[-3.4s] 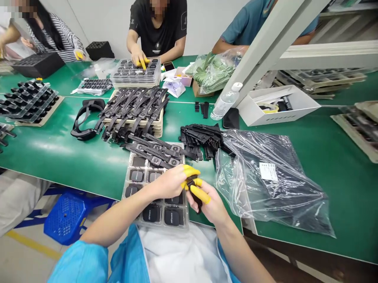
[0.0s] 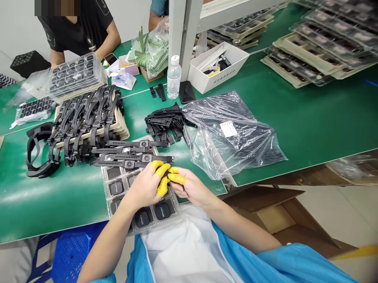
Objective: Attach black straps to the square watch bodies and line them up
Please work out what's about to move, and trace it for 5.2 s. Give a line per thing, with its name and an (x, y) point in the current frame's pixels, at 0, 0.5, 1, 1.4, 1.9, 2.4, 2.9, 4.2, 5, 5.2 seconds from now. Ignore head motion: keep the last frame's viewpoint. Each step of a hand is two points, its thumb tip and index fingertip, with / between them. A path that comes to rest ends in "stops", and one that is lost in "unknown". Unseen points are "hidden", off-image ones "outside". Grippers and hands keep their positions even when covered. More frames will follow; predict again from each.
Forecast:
square black watch body: (165, 173) (148, 173) (113, 174) stops
square black watch body: hidden hidden (152, 175) (152, 175) (152, 175) (157, 177) (162, 180) (162, 176) (141, 166) (161, 176)
black watch strap: (152, 183) (136, 175) (99, 178) (97, 171) (99, 175) stops
black watch strap: hidden hidden hidden (182, 135) (185, 143) (171, 186) (155, 198) (149, 193) (135, 204) (142, 214)
left hand: (164, 180)/(172, 165) (141, 178)/(148, 165) (102, 175)/(104, 178) (99, 169)/(97, 171) (148, 182)/(148, 181) (150, 177)/(150, 177) (157, 183)/(169, 170) (160, 184)/(167, 173) (143, 166)/(143, 159) (157, 182)/(166, 167)
right hand: (166, 175)/(170, 178) (171, 182)/(169, 179) (175, 137)/(182, 136) (179, 137)/(182, 135) (195, 137)/(199, 134) (175, 168)/(173, 170) (164, 183)/(166, 188) (164, 177)/(169, 176) (168, 176)/(173, 180) (161, 182)/(166, 186)

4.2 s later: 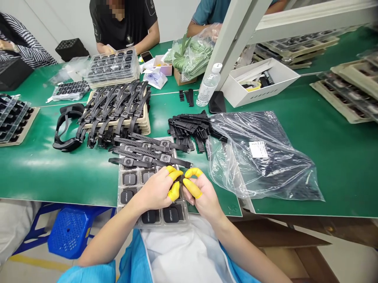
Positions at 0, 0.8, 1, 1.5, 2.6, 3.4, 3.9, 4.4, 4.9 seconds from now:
square black watch body: (179, 178) (160, 162) (178, 177) (180, 176) (171, 172) (169, 172) (169, 172) hidden hidden
square black watch body: (148, 176) (148, 176) (148, 176) (148, 176) (148, 176) hidden hidden (171, 175) (176, 180)
black watch strap: (187, 189) (172, 194) (179, 205) (172, 196) (157, 170) (145, 167) stops
black watch strap: hidden hidden hidden hidden hidden (201, 141) (237, 154) (191, 201) (187, 196)
left hand: (177, 185)/(186, 176) (164, 162)/(163, 156) (173, 182)/(187, 170) (174, 182)/(188, 169) (145, 168)/(151, 170) (147, 181)/(147, 177) (144, 179)/(146, 180) (169, 181)/(178, 171) (170, 184)/(185, 174)
right hand: (184, 179)/(187, 179) (188, 179)/(190, 184) (180, 182)/(181, 188) (182, 180)/(185, 186) (193, 180)/(192, 185) (203, 150)/(204, 149) (253, 149)/(252, 149) (192, 179)/(183, 193) (179, 187)/(176, 191)

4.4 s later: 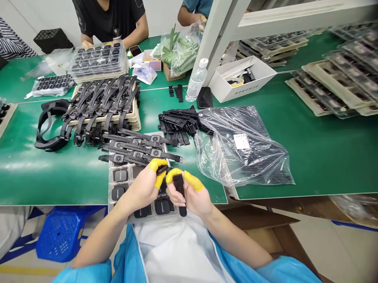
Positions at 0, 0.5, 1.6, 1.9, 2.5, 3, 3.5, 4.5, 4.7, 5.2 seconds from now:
square black watch body: (161, 169) (166, 174) (165, 174) (155, 171) (145, 166) (163, 171) (165, 175) (170, 178) (161, 171) (137, 173)
black watch strap: (180, 192) (176, 188) (177, 188) (177, 192) (171, 185) (163, 190) (165, 195) hidden hidden (124, 171)
left hand: (160, 175)/(168, 165) (160, 178)/(174, 167) (164, 181)/(170, 167) (157, 174)/(156, 169) (144, 167)/(140, 164) (160, 175)/(170, 163) (158, 179)/(172, 166) (163, 186)/(173, 167) (147, 181)/(158, 166) (116, 168)/(122, 170)
right hand: (181, 171)/(173, 185) (168, 180)/(166, 184) (170, 176)/(169, 181) (168, 177)/(166, 185) (169, 181)/(165, 187) (167, 178)/(167, 182) (167, 179)/(168, 183) (169, 183)/(169, 182) (172, 182)/(169, 182) (157, 177)/(156, 176)

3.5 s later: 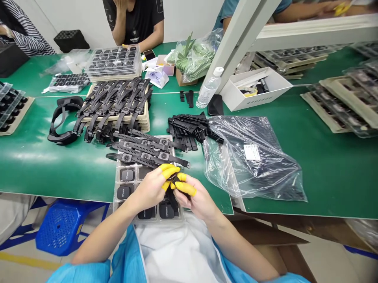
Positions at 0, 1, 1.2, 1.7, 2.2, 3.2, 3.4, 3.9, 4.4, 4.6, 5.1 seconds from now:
square black watch body: (173, 178) (178, 181) (169, 174) (144, 173) (147, 170) stops
square black watch body: (128, 175) (128, 175) (128, 175) (128, 175) (128, 175) (128, 176) (129, 176) (182, 186) (181, 189) (178, 188) (179, 185)
black watch strap: (172, 198) hidden hidden (132, 170) (133, 164) (129, 167) stops
black watch strap: hidden hidden hidden hidden hidden (201, 147) (221, 156) (186, 204) (188, 204) (187, 202) (189, 199)
left hand: (166, 181)/(181, 169) (170, 188)/(182, 171) (155, 182)/(167, 168) (124, 166)/(130, 168) (127, 170)/(127, 168) (120, 177)/(124, 176) (131, 180)/(136, 174) (175, 194)/(185, 184) (174, 193)/(186, 184) (172, 192)/(185, 182) (173, 191)/(185, 176)
right hand: (176, 182)/(176, 186) (178, 187)/(177, 185) (181, 186)/(176, 186) (164, 180)/(162, 178) (185, 165)/(184, 161) (205, 153)/(205, 152) (227, 152)/(230, 148) (182, 197)/(181, 205) (181, 192)/(183, 201) (180, 192)/(180, 199) (184, 187)/(183, 194)

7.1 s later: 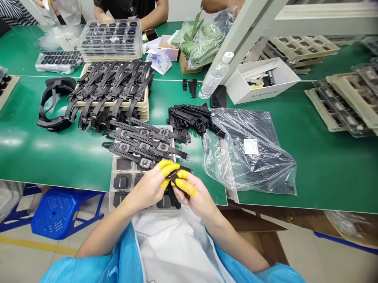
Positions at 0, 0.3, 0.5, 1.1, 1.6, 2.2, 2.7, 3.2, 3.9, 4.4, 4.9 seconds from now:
square black watch body: (172, 175) (175, 177) (175, 176) (172, 179) (139, 174) (122, 167) (124, 164) stops
square black watch body: (164, 182) (164, 182) (164, 182) (164, 182) (164, 182) (164, 182) hidden hidden (175, 163) (176, 171) (177, 174)
black watch strap: (173, 197) (172, 197) (161, 192) (137, 179) (122, 171) (107, 164) (106, 158) stops
black watch strap: hidden hidden hidden hidden hidden hidden (189, 134) (204, 141) (180, 184) (183, 186) (183, 188)
left hand: (167, 178)/(182, 167) (169, 181)/(183, 166) (172, 184)/(184, 169) (165, 188)/(177, 167) (113, 172)/(121, 168) (116, 160)/(114, 161) (166, 192)/(164, 192) (162, 188)/(163, 187) (171, 170)/(179, 160) (168, 176)/(183, 165) (167, 180)/(183, 168)
right hand: (176, 179)/(177, 185) (178, 176)/(180, 183) (178, 176)/(180, 184) (177, 190)/(174, 187) (158, 178)/(158, 178) (159, 161)/(158, 158) (188, 141)/(189, 139) (211, 144)/(214, 142) (178, 177)/(175, 181) (183, 174)/(178, 182) (181, 177)/(178, 186)

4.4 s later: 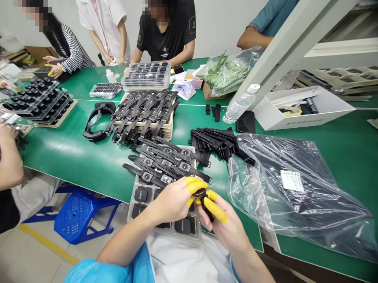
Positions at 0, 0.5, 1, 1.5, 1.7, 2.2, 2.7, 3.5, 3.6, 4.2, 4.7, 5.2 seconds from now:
square black watch body: (200, 193) (200, 196) (202, 194) (198, 192) (200, 192) (201, 193) (202, 194) (155, 165) (164, 165) (200, 193) (203, 197) (203, 198)
black watch strap: (207, 210) (207, 212) (211, 207) (210, 206) (209, 208) (209, 210) (208, 207) (178, 189) (181, 195) (196, 216) (197, 219) (198, 220)
left hand: (191, 195)/(208, 187) (189, 200)/(207, 191) (199, 201)/(207, 191) (201, 200)/(204, 189) (196, 197)/(208, 188) (191, 194)/(208, 185) (195, 200)/(208, 189) (164, 166)/(159, 163) (173, 168)/(170, 162) (191, 194)/(210, 186) (196, 202)/(213, 189) (197, 202)/(214, 192)
right hand: (207, 197)/(201, 205) (206, 199)/(201, 209) (207, 194)/(207, 195) (207, 197)/(207, 196) (209, 200)/(205, 196) (207, 198)/(207, 197) (207, 195)/(209, 195) (199, 203)/(196, 206) (202, 199)/(201, 199) (201, 199)/(199, 203) (205, 199)/(203, 203) (206, 200)/(204, 203)

